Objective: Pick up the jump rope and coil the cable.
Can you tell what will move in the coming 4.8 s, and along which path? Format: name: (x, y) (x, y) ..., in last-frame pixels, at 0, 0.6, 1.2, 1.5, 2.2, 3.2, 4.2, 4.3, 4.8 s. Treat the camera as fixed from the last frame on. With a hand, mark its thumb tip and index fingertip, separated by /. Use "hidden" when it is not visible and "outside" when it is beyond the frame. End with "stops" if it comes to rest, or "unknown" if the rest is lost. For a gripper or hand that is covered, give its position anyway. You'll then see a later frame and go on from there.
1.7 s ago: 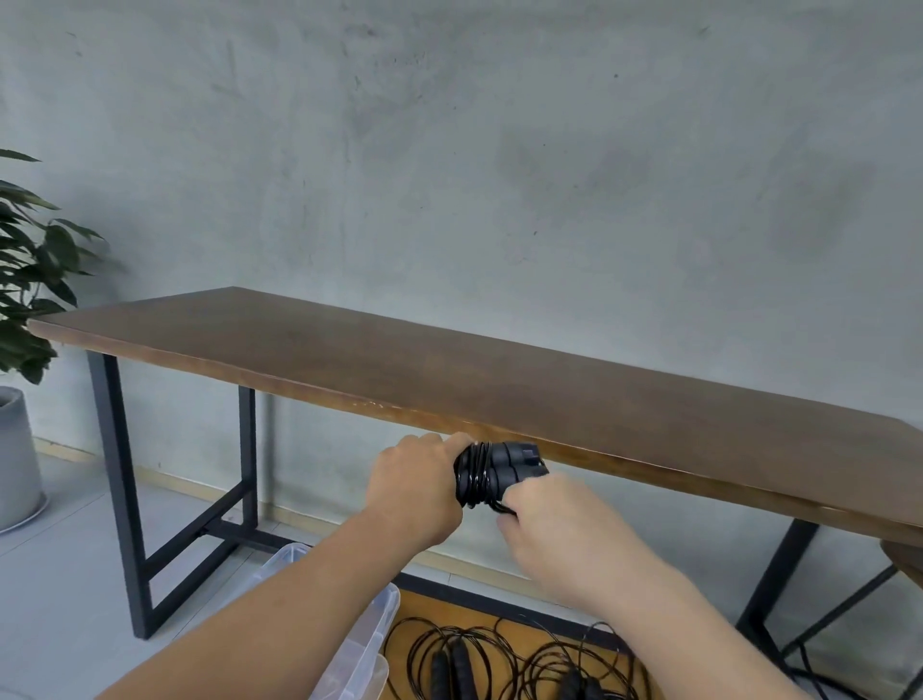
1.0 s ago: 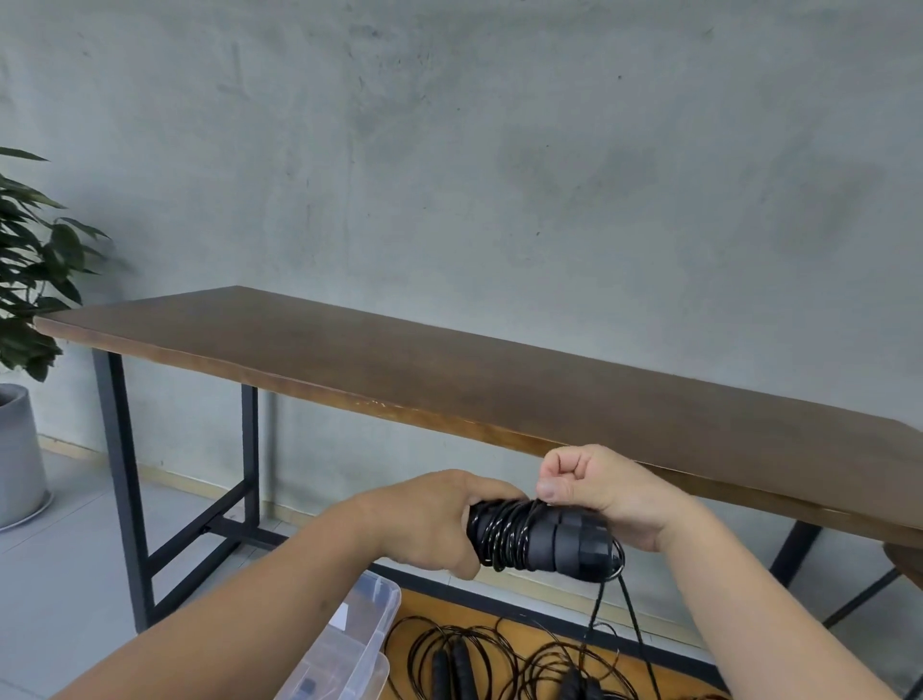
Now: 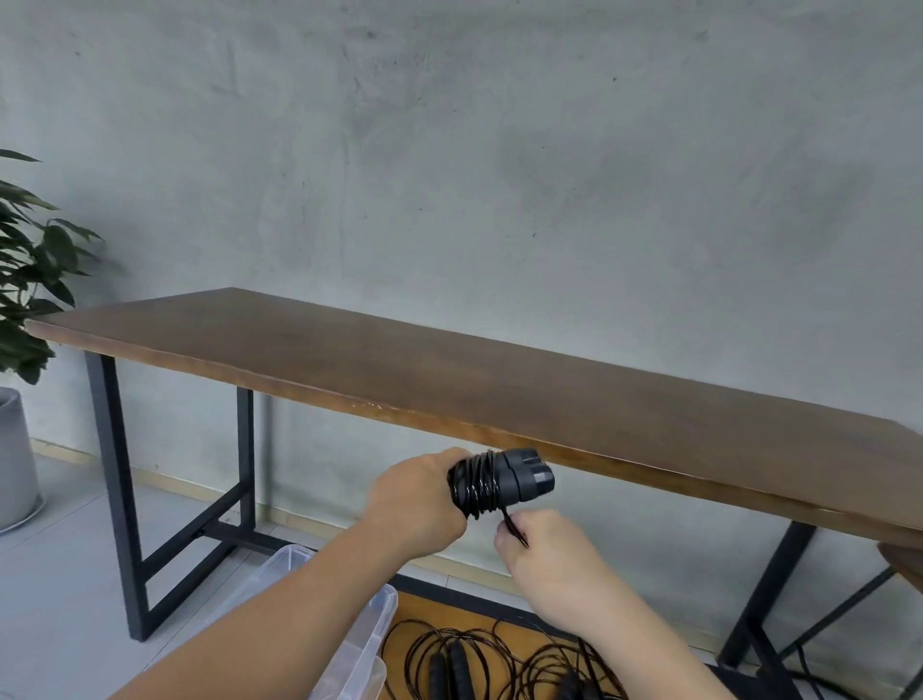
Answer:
black jump rope with foam handles: (476, 483) (502, 537) (504, 520) (498, 497) (494, 508) (490, 496) (480, 537) (481, 553) (490, 541)
left hand: (455, 501)/(480, 459) (471, 537)/(510, 498) (466, 559)/(525, 510) (472, 543)/(517, 490) (457, 508)/(490, 463) (464, 554)/(512, 501) (443, 544)/(486, 501) (442, 579)/(495, 531) (443, 603)/(484, 582)
right hand: (496, 524)/(496, 554) (520, 528)/(539, 525) (537, 469)/(545, 495) (549, 487)/(529, 498) (529, 526)/(538, 542) (543, 487)/(529, 500) (534, 518)/(538, 539) (537, 520)/(537, 532) (537, 476)/(527, 497)

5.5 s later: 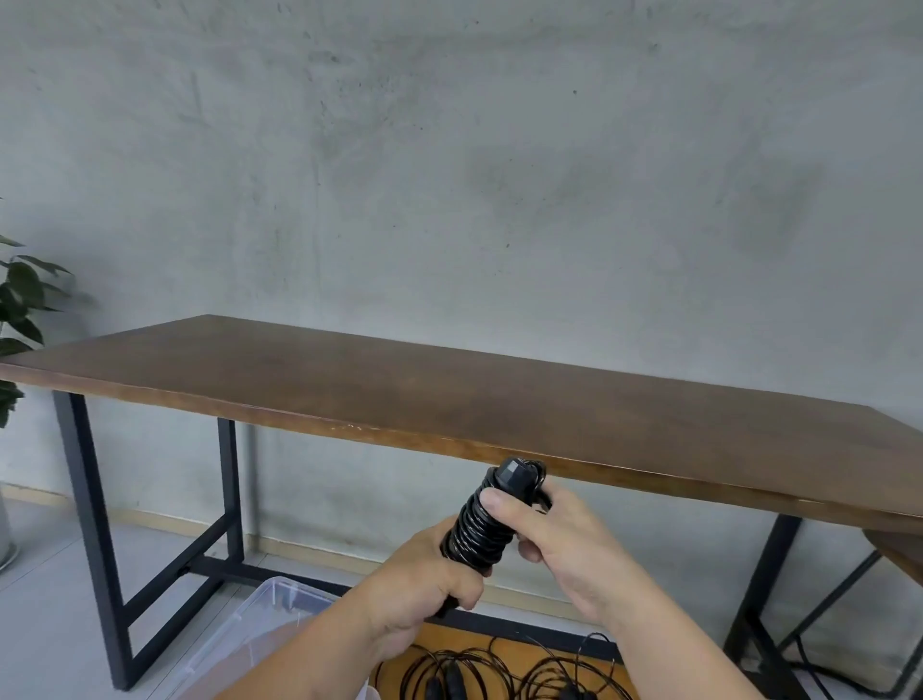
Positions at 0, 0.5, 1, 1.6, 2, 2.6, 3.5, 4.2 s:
black jump rope with foam handles: (480, 534) (474, 557) (472, 543) (491, 521) (484, 533) (484, 546) (468, 563) (458, 627)
left hand: (471, 610)/(487, 571) (528, 547)/(518, 478) (512, 520)/(499, 479) (535, 534)/(508, 469) (526, 552)/(505, 481) (536, 561)/(513, 496) (519, 540)/(495, 495) (480, 652)/(467, 553)
right hand: (478, 492)/(483, 488) (474, 512)/(468, 511) (533, 490)/(497, 509) (547, 498)/(531, 494) (532, 496)/(520, 473) (535, 526)/(520, 503) (538, 549)/(530, 537) (468, 597)/(478, 568)

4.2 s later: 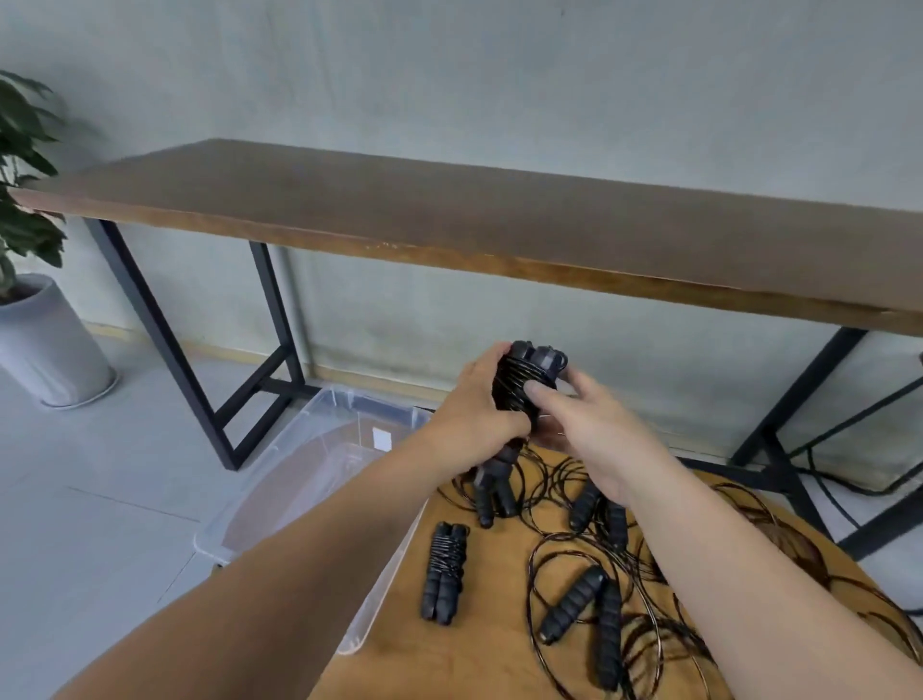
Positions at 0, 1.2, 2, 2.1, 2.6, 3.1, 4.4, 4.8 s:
black jump rope with foam handles: (516, 401) (487, 561) (488, 556) (489, 559) (485, 546) stops
black jump rope with foam handles: (495, 494) (495, 494) (495, 494) (495, 494) (491, 481) (494, 431) (738, 69) outside
left hand: (534, 427)/(520, 347) (478, 592)/(473, 548) (481, 562)/(481, 536) (486, 530)/(485, 512) (491, 487)/(486, 483) (484, 415)/(493, 401) (718, 132)/(712, 90) (716, 76)/(706, 43)
right hand: (523, 382)/(531, 360) (487, 568)/(488, 559) (502, 550)/(511, 548) (515, 519)/(519, 516) (497, 488)/(502, 497) (499, 440)/(497, 445) (754, 69)/(741, 123) (859, 35)/(756, 86)

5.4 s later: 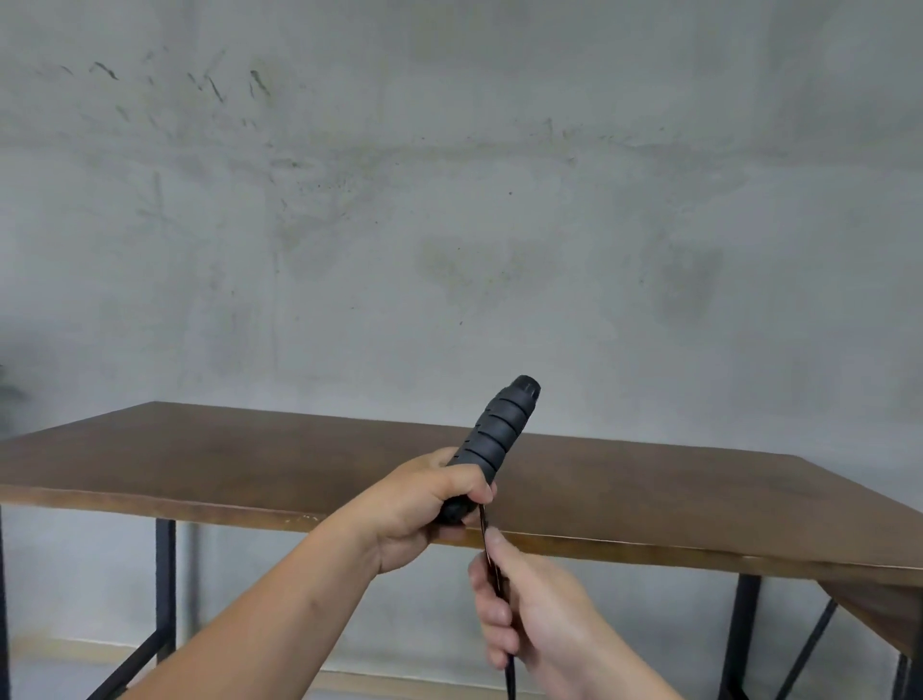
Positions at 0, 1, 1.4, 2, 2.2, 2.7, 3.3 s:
black jump rope with foam handles: (487, 445) (457, 609) (416, 583) (378, 622) (377, 671) outside (368, 674)
left hand: (489, 506)/(494, 481) (399, 688)/(436, 600) (385, 657)/(416, 573) (341, 659)/(356, 607) (345, 697)/(374, 635) outside outside/(368, 639)
right hand: (479, 530)/(470, 589) (445, 549)/(440, 554) (405, 625)/(381, 660) (379, 673)/outside (385, 658)/(386, 682) (361, 664)/(367, 654) outside

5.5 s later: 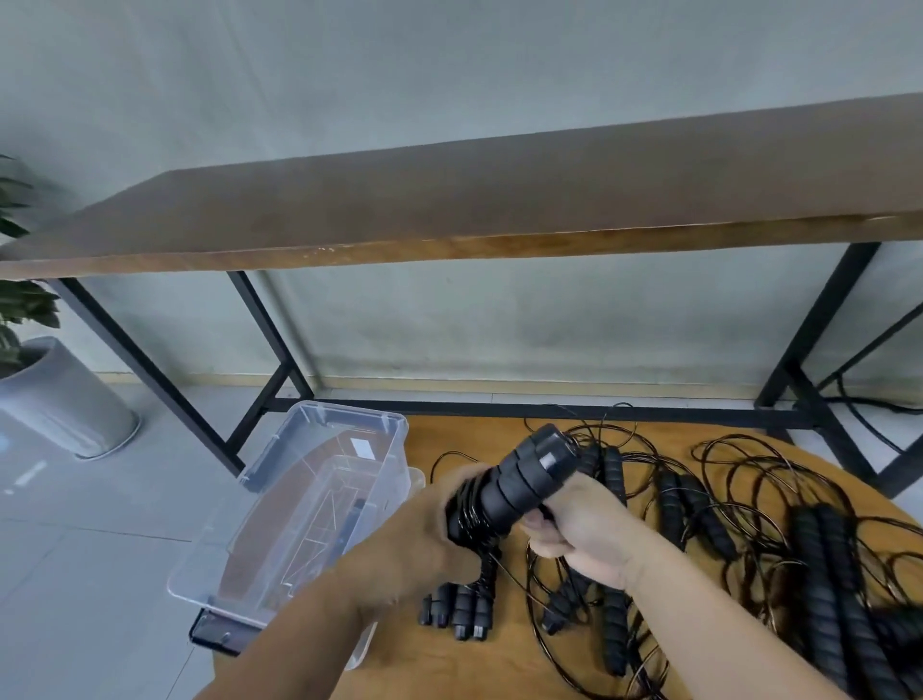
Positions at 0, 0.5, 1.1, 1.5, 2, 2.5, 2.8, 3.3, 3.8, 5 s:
black jump rope with foam handles: (500, 494) (494, 474) (496, 494) (519, 499) (537, 498) (534, 441) (528, 436) (504, 430) (512, 484) (534, 472)
left hand: (472, 566)/(514, 489) (492, 525)/(486, 458) (471, 511)/(486, 455) (486, 513)/(527, 462) (490, 525)/(547, 483) (512, 509)/(547, 440) (513, 500)/(541, 435) (478, 462)/(496, 409) (490, 506)/(513, 442) (497, 531)/(551, 456)
right hand: (504, 474)/(507, 500) (503, 519)/(510, 559) (489, 504)/(504, 509) (509, 474)/(515, 465) (526, 449)/(529, 444) (542, 419)/(548, 434) (548, 427)/(545, 450) (524, 466)/(512, 497) (539, 495)/(542, 516) (534, 424)/(536, 442)

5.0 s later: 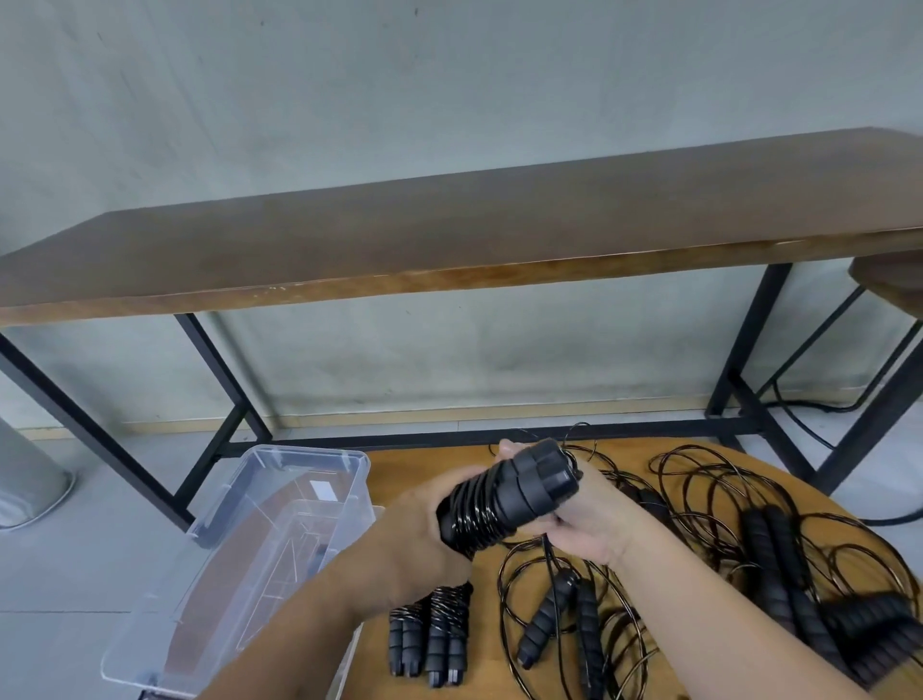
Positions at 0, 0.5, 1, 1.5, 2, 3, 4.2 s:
black jump rope with foam handles: (492, 502) (467, 481) (460, 490) (477, 533) (494, 552) (467, 491) (493, 552)
left hand: (458, 567)/(508, 485) (442, 528)/(469, 460) (427, 527)/(451, 459) (444, 558)/(476, 494) (451, 577)/(511, 544) (454, 540)/(471, 468) (445, 563)/(498, 526)
right hand: (489, 454)/(493, 471) (493, 483)/(487, 521) (488, 524)/(505, 556) (502, 536)/(518, 545) (501, 508)/(510, 507) (502, 499)/(496, 516) (517, 524)/(523, 531)

